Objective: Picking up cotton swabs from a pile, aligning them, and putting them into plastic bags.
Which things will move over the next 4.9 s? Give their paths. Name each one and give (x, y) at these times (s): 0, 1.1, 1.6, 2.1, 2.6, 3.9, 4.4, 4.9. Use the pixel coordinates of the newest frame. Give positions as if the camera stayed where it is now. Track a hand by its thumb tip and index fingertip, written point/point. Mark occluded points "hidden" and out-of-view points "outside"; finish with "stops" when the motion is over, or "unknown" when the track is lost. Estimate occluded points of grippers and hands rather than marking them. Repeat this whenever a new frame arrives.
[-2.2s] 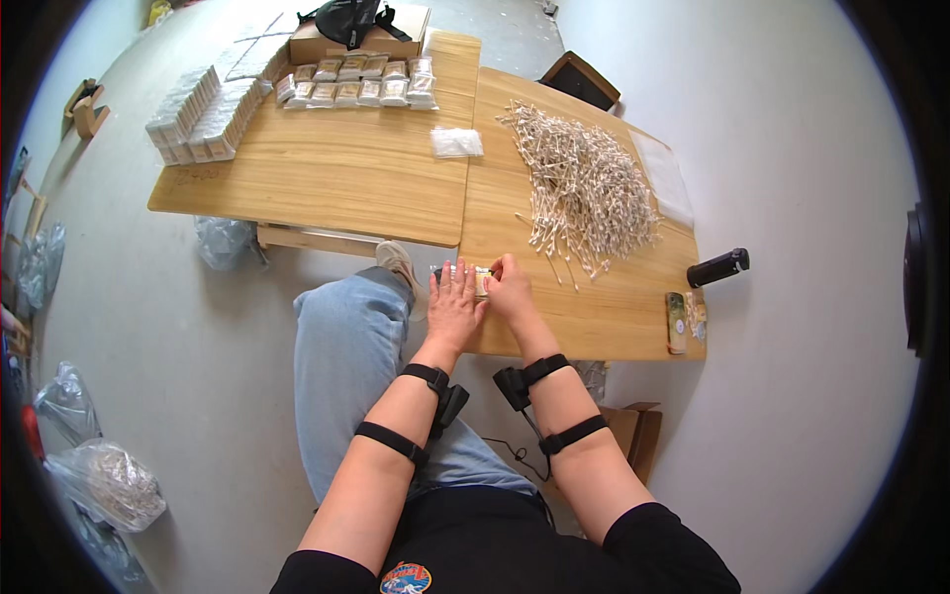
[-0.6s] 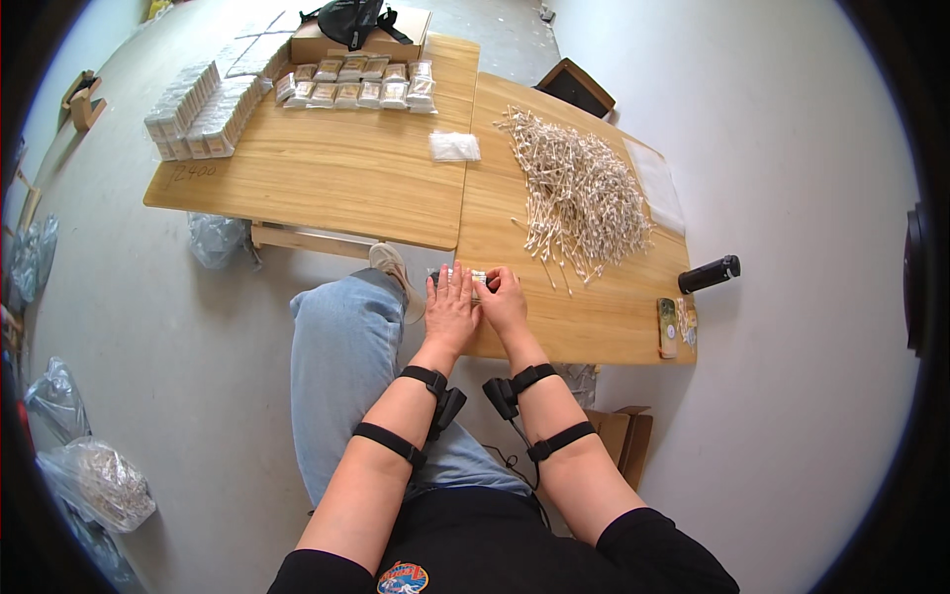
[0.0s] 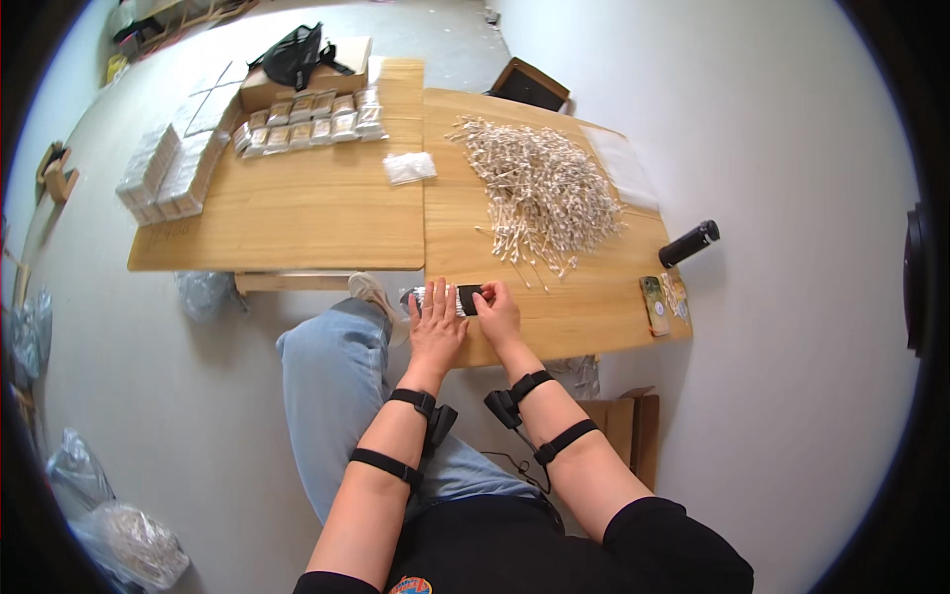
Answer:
small bunch of cotton swabs: hidden (551, 271) (543, 279) (512, 298) (509, 302) (503, 316) (512, 316) (511, 315)
left hand: (465, 322)/(451, 285) (504, 331)/(504, 299) (506, 331)/(505, 304) (502, 330)/(504, 313) stops
right hand: (469, 295)/(481, 291) (541, 290)/(553, 286) (556, 293)/(563, 295) (529, 308)/(533, 307) (529, 302)/(535, 299) (512, 301)/(516, 302) (535, 305)/(541, 293) (531, 305)/(532, 300)

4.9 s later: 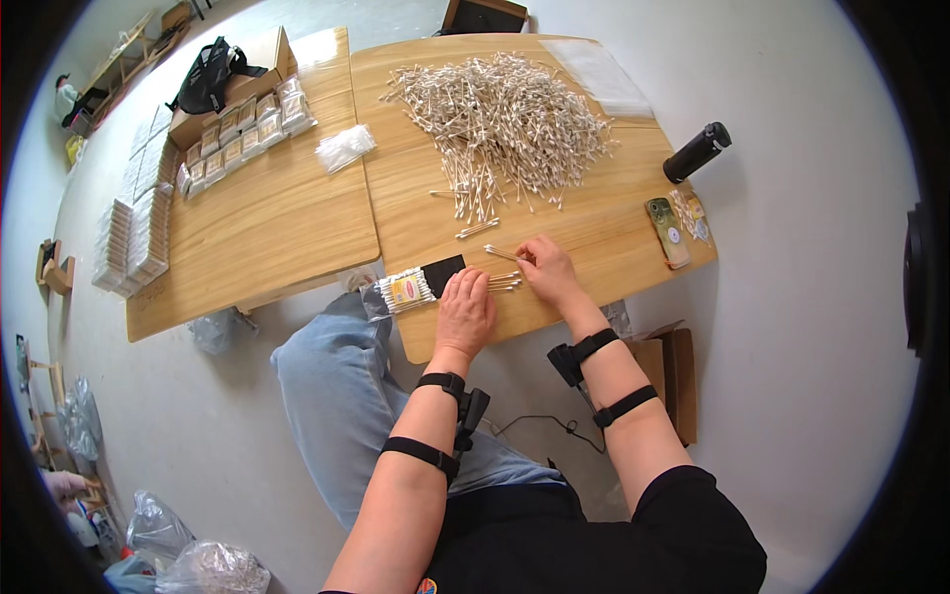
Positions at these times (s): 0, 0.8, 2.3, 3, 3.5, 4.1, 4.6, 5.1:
left hand: (488, 294)/(486, 273) (491, 294)/(485, 268) (500, 294)/(487, 262) (498, 302)/(496, 272) (500, 300)/(493, 265) (497, 294)/(487, 259) (501, 295)/(486, 262) (507, 297)/(489, 264)
right hand: (521, 262)/(521, 255) (494, 231)/(496, 224) (534, 226)/(539, 225) (517, 256)/(519, 250) (512, 259)/(511, 256) (512, 295)/(523, 258) (500, 298)/(502, 263) (498, 302)/(500, 264)

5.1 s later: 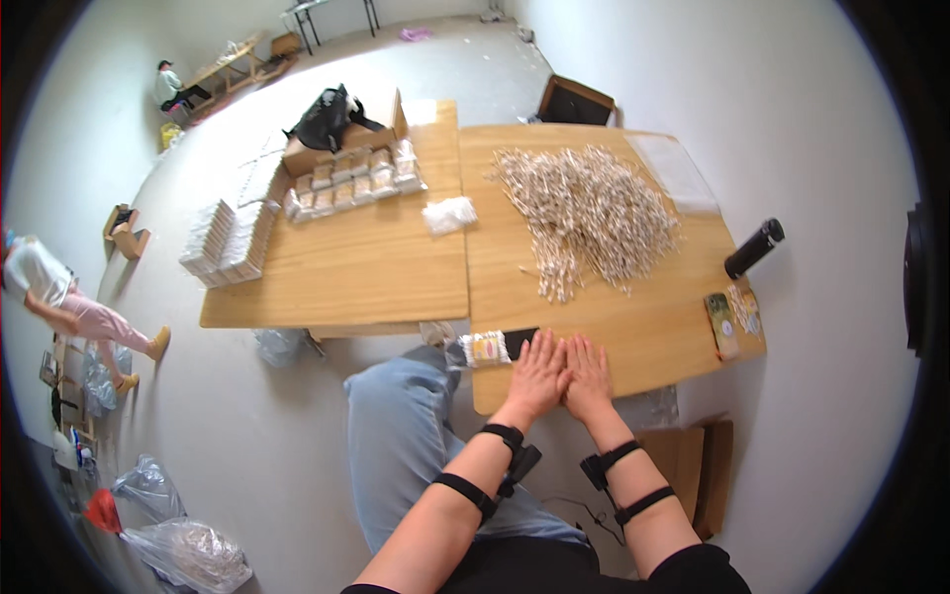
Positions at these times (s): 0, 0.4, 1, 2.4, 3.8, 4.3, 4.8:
right hand: (562, 373)/(570, 341) (559, 372)/(569, 339) (563, 366)/(568, 337) (589, 366)/(581, 360) (582, 364)/(577, 352) (580, 362)/(578, 345) (565, 368)/(570, 338)

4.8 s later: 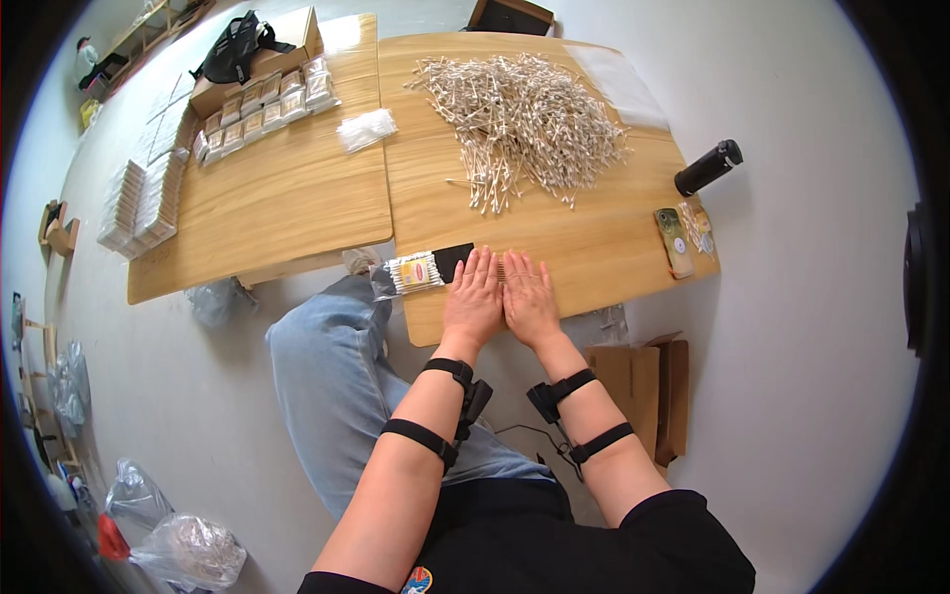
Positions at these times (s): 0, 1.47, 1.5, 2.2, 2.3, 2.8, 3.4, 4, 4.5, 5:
small bunch of cotton swabs: (499, 270) (453, 265) (452, 265) (448, 264) (448, 265) (437, 268) (432, 268) hidden hidden hidden
left hand: (500, 285)/(492, 253) (400, 261)/(387, 251) (399, 261)/(386, 251) (386, 251)/(390, 274) (389, 252)/(393, 276) (388, 252)/(389, 274) (418, 258)/(400, 238) (451, 270)/(427, 240) (447, 275)/(430, 243) (448, 279)/(434, 248)
right hand: (505, 288)/(507, 255) (452, 279)/(447, 244) (450, 280)/(446, 245) (446, 287)/(456, 240) (444, 289)/(457, 240) unknown

